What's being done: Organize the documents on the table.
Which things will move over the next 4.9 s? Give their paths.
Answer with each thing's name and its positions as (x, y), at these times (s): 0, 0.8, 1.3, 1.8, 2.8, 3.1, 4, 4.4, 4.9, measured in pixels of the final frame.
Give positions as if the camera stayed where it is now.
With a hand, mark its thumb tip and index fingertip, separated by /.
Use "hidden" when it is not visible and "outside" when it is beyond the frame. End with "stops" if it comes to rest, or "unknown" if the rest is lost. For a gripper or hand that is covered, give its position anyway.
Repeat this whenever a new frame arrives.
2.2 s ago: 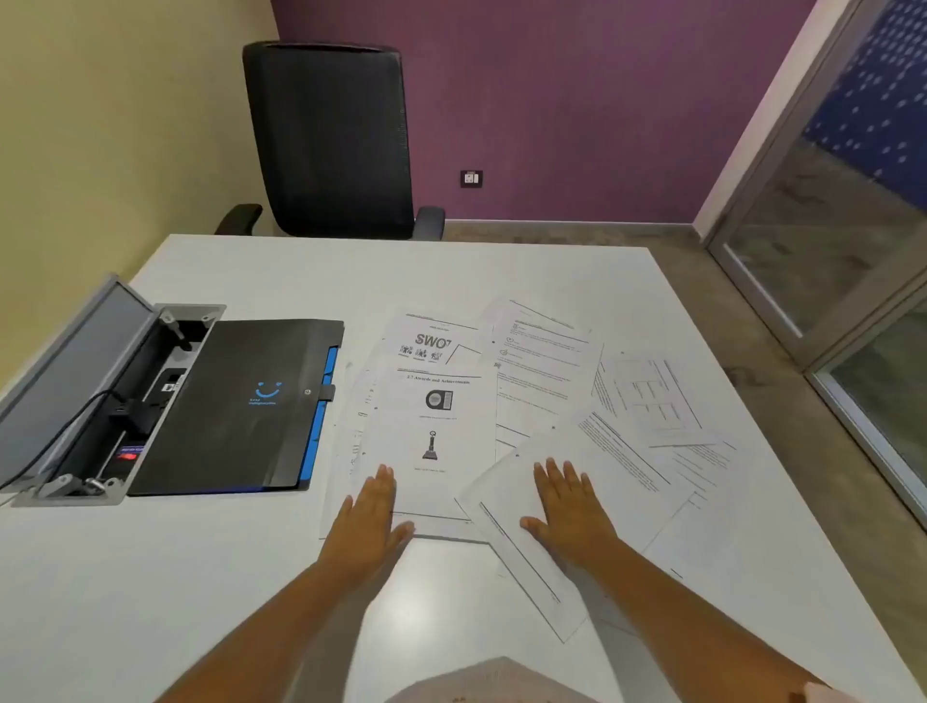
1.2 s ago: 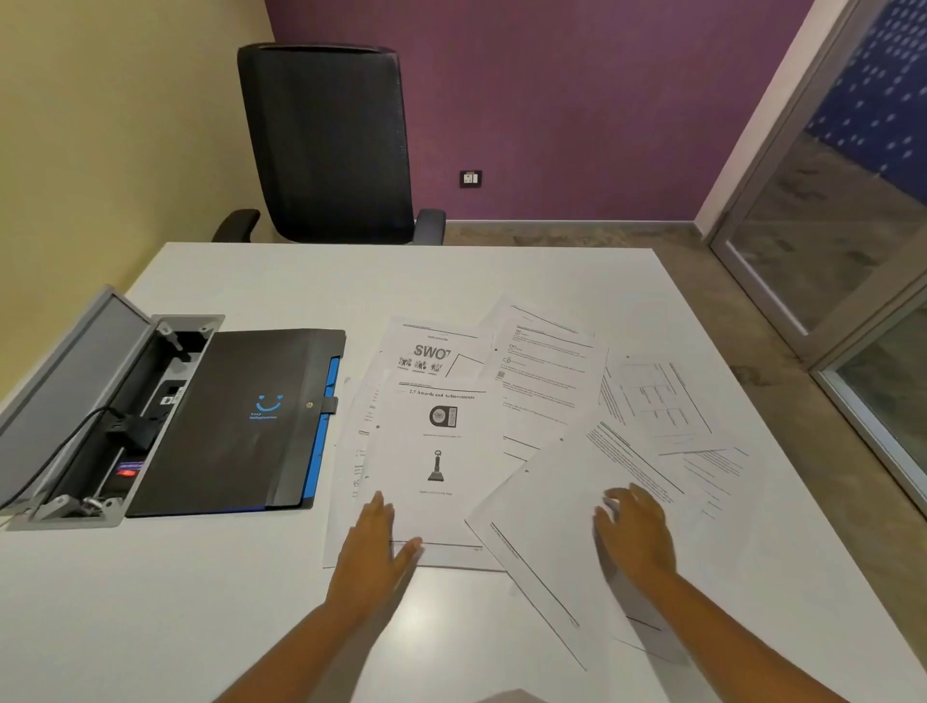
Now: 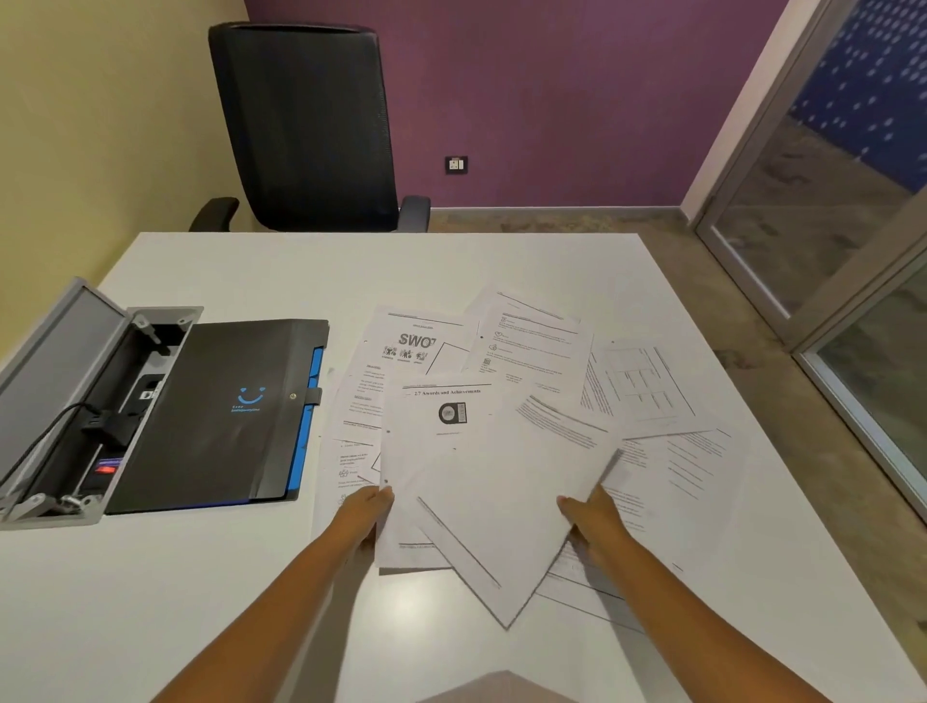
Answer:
sheet with two award pictures: (432, 435) (398, 414) hidden hidden hidden hidden hidden hidden hidden
mostly blank sheet with one paragraph: (514, 493) (482, 436) (468, 419) (461, 407) (342, 475) (340, 477) (316, 467) stops
sheet with icon list: (530, 355) (530, 355) (530, 355) (530, 355) (520, 372) (517, 374) (535, 410) (472, 434) (435, 472)
left hand: (388, 488)/(391, 500) (405, 478)/(408, 458) (427, 402)/(415, 383) (431, 439)/(425, 424) (285, 501)/(272, 496) (272, 505)/(249, 499) (378, 478)/(388, 485) (385, 448)/(412, 475) (380, 500)/(394, 504)
right hand: (558, 502)/(568, 488) (528, 446)/(535, 435) (509, 414)/(522, 396) (495, 447)/(500, 432) (554, 449)/(553, 444) (555, 449)/(555, 454) (576, 494)/(586, 487) (542, 513)/(539, 500) (573, 439)/(568, 444)

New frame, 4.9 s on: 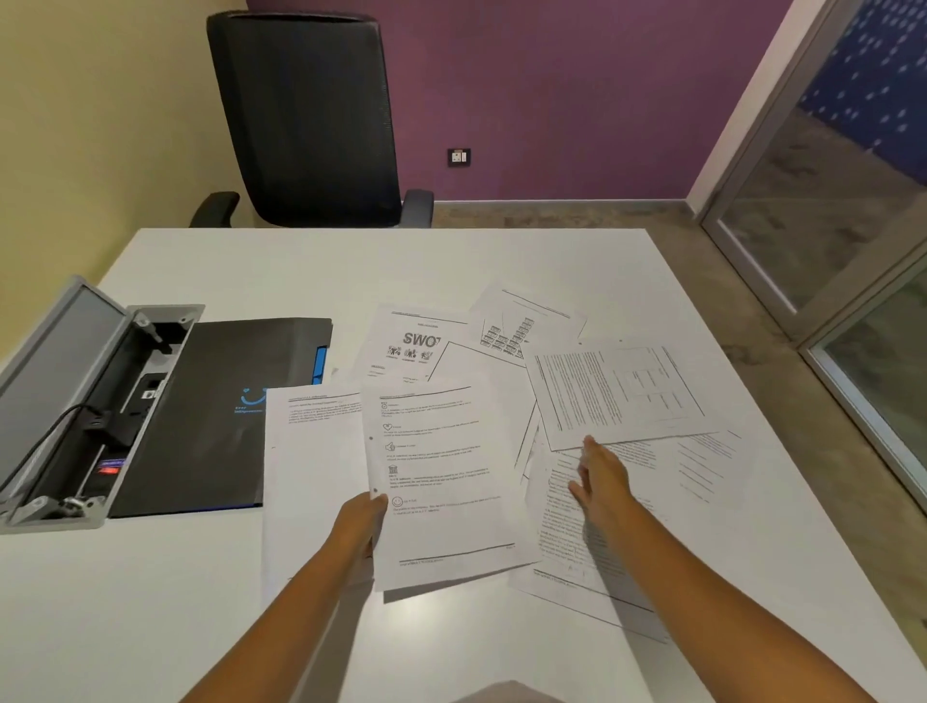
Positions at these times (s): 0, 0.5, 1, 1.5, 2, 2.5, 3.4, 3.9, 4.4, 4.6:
sheet with icon list: (442, 475) (446, 468) (448, 473) (404, 448) (391, 355) hidden hidden hidden hidden hidden
sheet with table and text: (618, 391) (611, 376) (602, 394) (494, 485) (501, 455) (488, 472) (315, 492) (338, 493) (409, 447) (424, 506)
left hand: (387, 504)/(400, 507) (385, 491)/(397, 494) (385, 501)/(398, 500) (423, 510)/(421, 504) (410, 470)/(415, 455) (420, 414)/(408, 392) (276, 500)/(261, 504) (306, 507)/(304, 496) (356, 449)/(354, 423) (379, 438)/(370, 409)
right hand: (582, 442)/(576, 446) (594, 418)/(591, 429) (608, 462)/(611, 460) (546, 528)/(532, 518) (545, 467)/(542, 441) (532, 417)/(541, 402) (506, 481)/(489, 473) (521, 496)/(508, 486) (477, 435)/(488, 417) (473, 430)/(488, 411)

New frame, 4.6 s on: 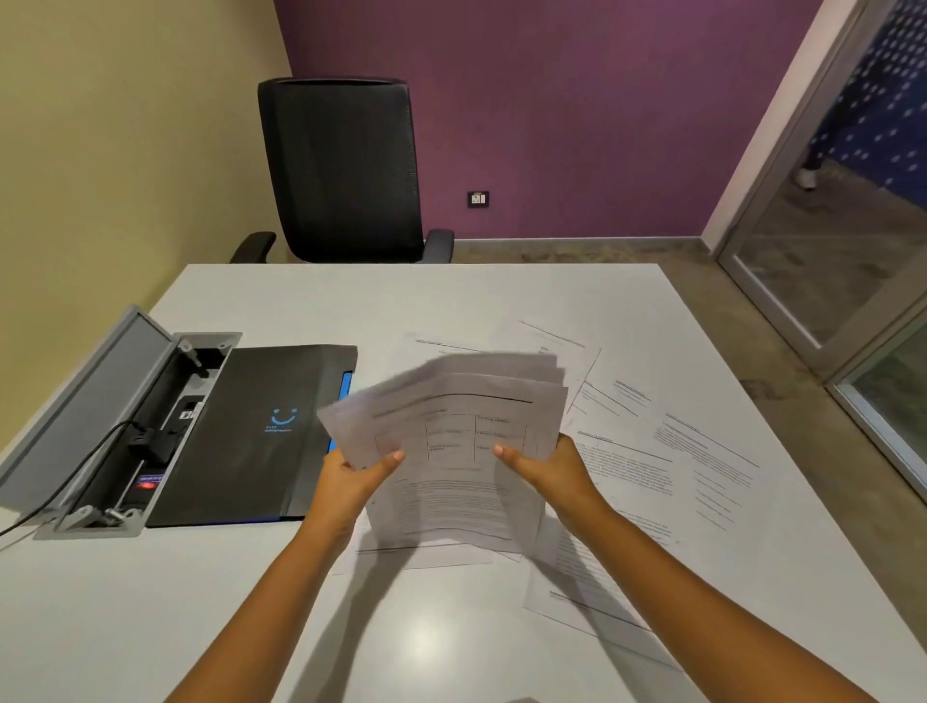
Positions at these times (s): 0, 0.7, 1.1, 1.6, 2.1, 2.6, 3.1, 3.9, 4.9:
sheet with table and text: (450, 461) (457, 477) (413, 501) (379, 485) stops
sheet of dense paragraphs: (616, 515) (616, 515) (616, 515) (632, 518) (625, 511) (495, 497) (484, 508) (438, 494) (436, 435)
sheet with paragraph and spaced lines: (710, 510) (710, 510) (710, 510) (710, 510) (710, 510) (710, 510) (688, 506) (509, 491) (516, 457)
left hand: (401, 452)/(393, 425) (388, 504)/(386, 494) (350, 536)/(341, 532) (349, 519)/(341, 507) (423, 520)/(429, 514) (422, 519)/(429, 517) (410, 518)/(414, 520) (407, 523)/(414, 520) (439, 506)/(439, 486)
right hand: (489, 446)/(504, 429) (509, 504)/(505, 494) (522, 606)/(553, 511) (527, 610)/(556, 532) (573, 575)/(569, 517) (486, 582)/(492, 518) (651, 544)/(640, 540) (472, 573)/(454, 546) (570, 494)/(571, 484)

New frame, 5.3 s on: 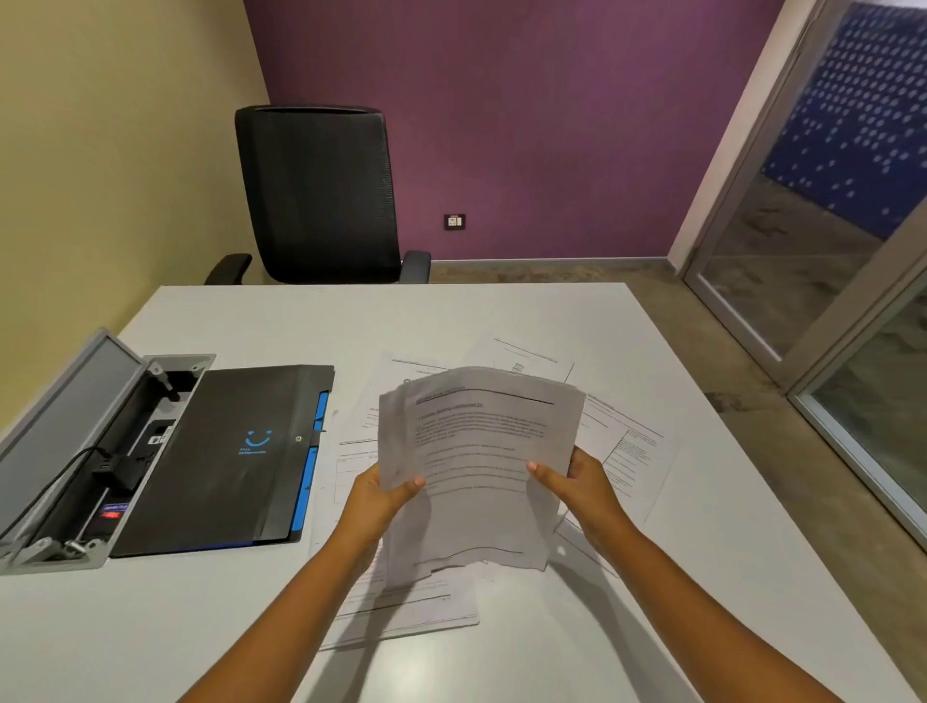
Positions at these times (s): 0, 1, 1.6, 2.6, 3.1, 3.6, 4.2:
sheet with table and text: (345, 486) hidden hidden (385, 325) hidden hidden hidden
sheet with paragraph and spaced lines: (475, 471) (400, 524) (408, 549) (400, 456) (357, 525) (435, 455) (440, 462)
left hand: (424, 472)/(419, 454) (335, 572)/(301, 571) (350, 599)/(329, 623) (382, 469)/(379, 451) unknown
right hand: (525, 462)/(534, 445) (467, 562)/(470, 575) (465, 567)/(467, 550) (506, 465)/(489, 452) (528, 465)/(504, 436) (502, 434)/(493, 416) (494, 432)/(492, 406)

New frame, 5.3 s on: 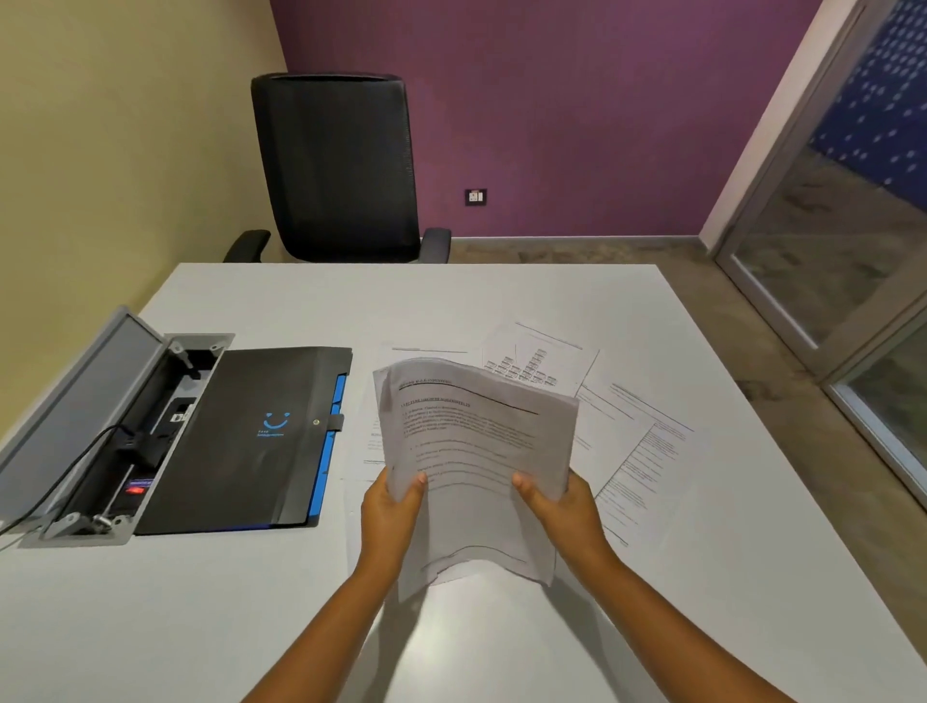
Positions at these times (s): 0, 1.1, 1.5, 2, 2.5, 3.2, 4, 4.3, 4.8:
sheet with paragraph and spaced lines: (471, 471) (377, 514) (397, 554) (389, 538) (389, 536) (338, 529) stops
bordered chapter title sheet: hidden (490, 448) (530, 456) (535, 459) (526, 460) (466, 491) (445, 510) stops
sheet with bullet points and figure: (601, 435) (601, 435) (601, 435) (601, 435) (601, 435) (601, 435) (601, 435) (606, 457) (654, 484)
left hand: (424, 470)/(411, 458) (312, 521)/(300, 513) (340, 551)/(328, 547) (321, 536)/(307, 529) (340, 502)/(338, 488) (412, 518)/(409, 513) (389, 559)/(388, 549) stops
right hand: (513, 474)/(523, 458) (494, 585)/(486, 534) (561, 582)/(556, 539) (592, 529)/(612, 501) (602, 534)/(608, 518) (550, 547)/(539, 543) (611, 519)/(614, 532) (607, 516)/(606, 524) (707, 562)/(716, 542)

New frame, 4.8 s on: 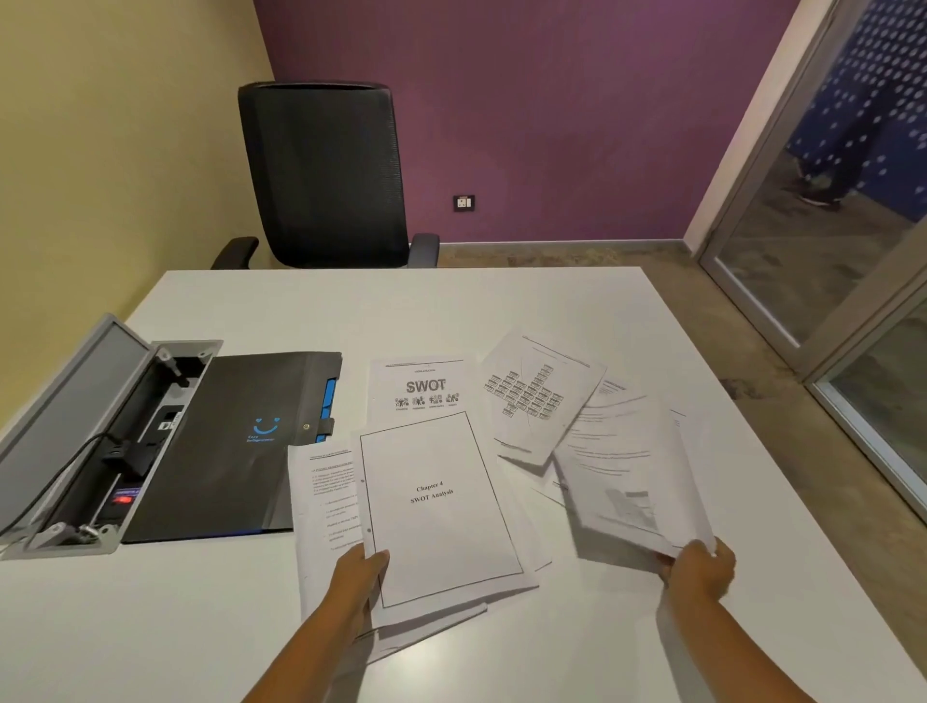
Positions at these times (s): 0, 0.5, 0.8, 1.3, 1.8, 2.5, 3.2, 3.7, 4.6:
bordered chapter title sheet: (437, 507) (438, 508) (438, 506) (440, 506) (427, 442) (432, 346) hidden hidden hidden
sheet with bullet points and figure: (630, 471) (623, 479) (643, 483) (561, 479) (452, 554) (449, 481) (447, 484) (390, 513) (408, 524)
left hand: (384, 559)/(382, 548) (385, 561)/(386, 553) (384, 562)/(385, 555) (388, 551)/(396, 553) (382, 515)/(385, 526) (394, 516)/(392, 496) (412, 511)/(398, 490) (340, 548)/(331, 548) (356, 558)/(353, 548)
right hand: (693, 555)/(701, 535) (702, 585)/(708, 558) (725, 597)/(733, 577) (635, 575)/(634, 542) (551, 575)/(558, 562) (530, 534)/(540, 503) (502, 521)/(500, 494) (463, 533)/(467, 499) (490, 557)/(495, 528)

